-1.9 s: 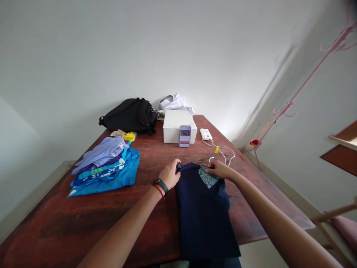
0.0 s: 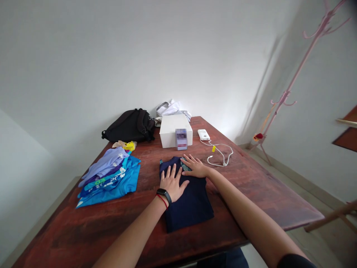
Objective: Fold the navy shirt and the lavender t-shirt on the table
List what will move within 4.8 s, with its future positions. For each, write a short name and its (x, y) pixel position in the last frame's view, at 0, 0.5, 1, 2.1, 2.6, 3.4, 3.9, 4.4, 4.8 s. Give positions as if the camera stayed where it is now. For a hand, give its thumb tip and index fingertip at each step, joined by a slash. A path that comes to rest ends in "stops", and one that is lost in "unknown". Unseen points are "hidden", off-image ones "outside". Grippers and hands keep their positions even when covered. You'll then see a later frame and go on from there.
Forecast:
navy shirt: (186, 194) (185, 194) (183, 185) (184, 188) (182, 183) (180, 175) (181, 180) (184, 181) (185, 179)
left hand: (188, 181)/(182, 168) (186, 187)/(183, 172) (201, 224)/(201, 194) (194, 221)/(198, 216) (189, 208)/(193, 204) (190, 200)/(187, 185) (171, 203)/(163, 206) (170, 174)/(165, 180) (172, 172)/(169, 183)
right hand: (182, 175)/(181, 159) (184, 179)/(182, 161) (184, 171)/(181, 162) (185, 170)/(182, 162) (186, 166)/(183, 163) (192, 180)/(194, 178) (201, 190)/(200, 186) (189, 166)/(192, 168) (190, 163)/(194, 166)

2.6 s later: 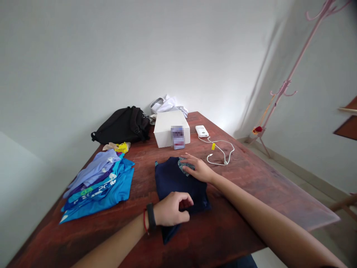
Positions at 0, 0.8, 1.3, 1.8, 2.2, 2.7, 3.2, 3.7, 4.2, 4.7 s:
navy shirt: (180, 188) (176, 180) (177, 186) (181, 185) (182, 182) (181, 190) (180, 190) (182, 191) (179, 188) (176, 185)
left hand: (188, 218)/(193, 212) (188, 211)/(185, 190) (167, 215)/(157, 218) (165, 180)/(159, 187) (167, 177)/(164, 189) (168, 208)/(171, 211) (159, 198)/(156, 180) (160, 203)/(165, 181) (156, 194)/(158, 178) (154, 192)/(158, 180)
right hand: (183, 168)/(179, 164) (190, 185)/(192, 182) (200, 198)/(199, 192) (186, 168)/(190, 170) (187, 164)/(192, 166) (186, 169)/(189, 171) (185, 171)/(188, 172) (184, 172)/(186, 170) (182, 169)/(183, 166) (166, 200)/(163, 181)

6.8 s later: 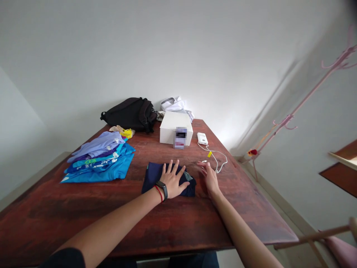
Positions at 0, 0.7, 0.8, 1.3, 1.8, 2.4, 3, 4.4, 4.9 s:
navy shirt: (167, 180) (167, 180) (167, 180) (167, 180) (167, 180) (172, 182) (170, 184) (164, 205) (159, 200)
left hand: (188, 183)/(184, 166) (179, 178)/(173, 162) (179, 178)/(173, 162) (177, 175)/(172, 162) (172, 176)/(172, 164) (171, 173)/(170, 164) (168, 175)/(168, 166) (162, 191)/(155, 185) (150, 184)/(155, 178)
right hand: (209, 163)/(198, 165) (199, 166)/(194, 169) (197, 167)/(193, 170) (192, 170)/(190, 174) (160, 162)/(156, 161) (175, 170)/(175, 164) (176, 171)/(174, 166) (181, 167)/(176, 166) (181, 166)/(177, 165)

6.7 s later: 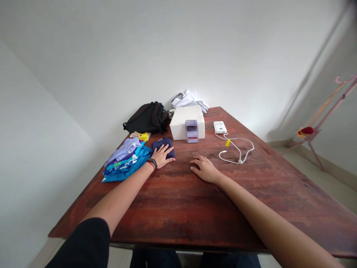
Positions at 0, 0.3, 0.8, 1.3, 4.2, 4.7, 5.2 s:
lavender t-shirt: (123, 151) (123, 151) (123, 151) (128, 148) (152, 154) (152, 152) (152, 148)
left hand: (175, 159)/(173, 147) (175, 158)/(172, 146) (163, 167)/(160, 155) (134, 152)/(131, 145) (158, 157)/(157, 151) (154, 153)/(154, 151) (139, 126)/(149, 127)

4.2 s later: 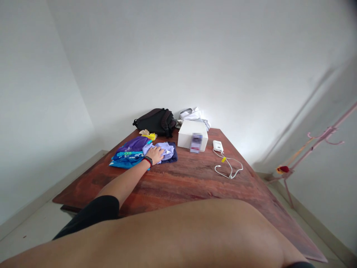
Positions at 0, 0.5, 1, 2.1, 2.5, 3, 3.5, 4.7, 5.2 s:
navy shirt: (173, 155) (173, 155) hidden (167, 151) (167, 150) (168, 146) stops
lavender t-shirt: (159, 152) (161, 150) (173, 144) (183, 185) (183, 185) (183, 185) (183, 185) (183, 187) (185, 188)
left hand: (165, 156)/(164, 151) (163, 151)/(163, 150) (170, 126)/(173, 129) (162, 164)/(167, 153) (163, 159)/(166, 153) (163, 154)/(166, 148) (177, 147)/(175, 144) (172, 191)/(178, 186) (167, 188)/(172, 185)

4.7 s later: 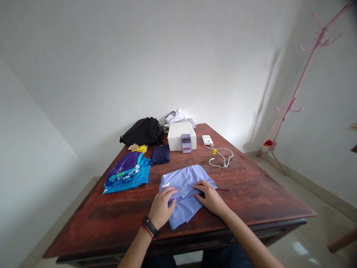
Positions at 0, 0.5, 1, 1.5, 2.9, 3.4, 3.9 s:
white charging cable with yellow tag: (220, 156) (220, 156) (220, 156) (217, 154) (212, 141) (207, 145) (209, 152)
right hand: (196, 194)/(191, 188) (198, 190)/(197, 192) (217, 166)/(226, 156) (217, 161)/(221, 164) (203, 141)/(205, 143) (198, 142)/(199, 140) (206, 154)/(202, 147)

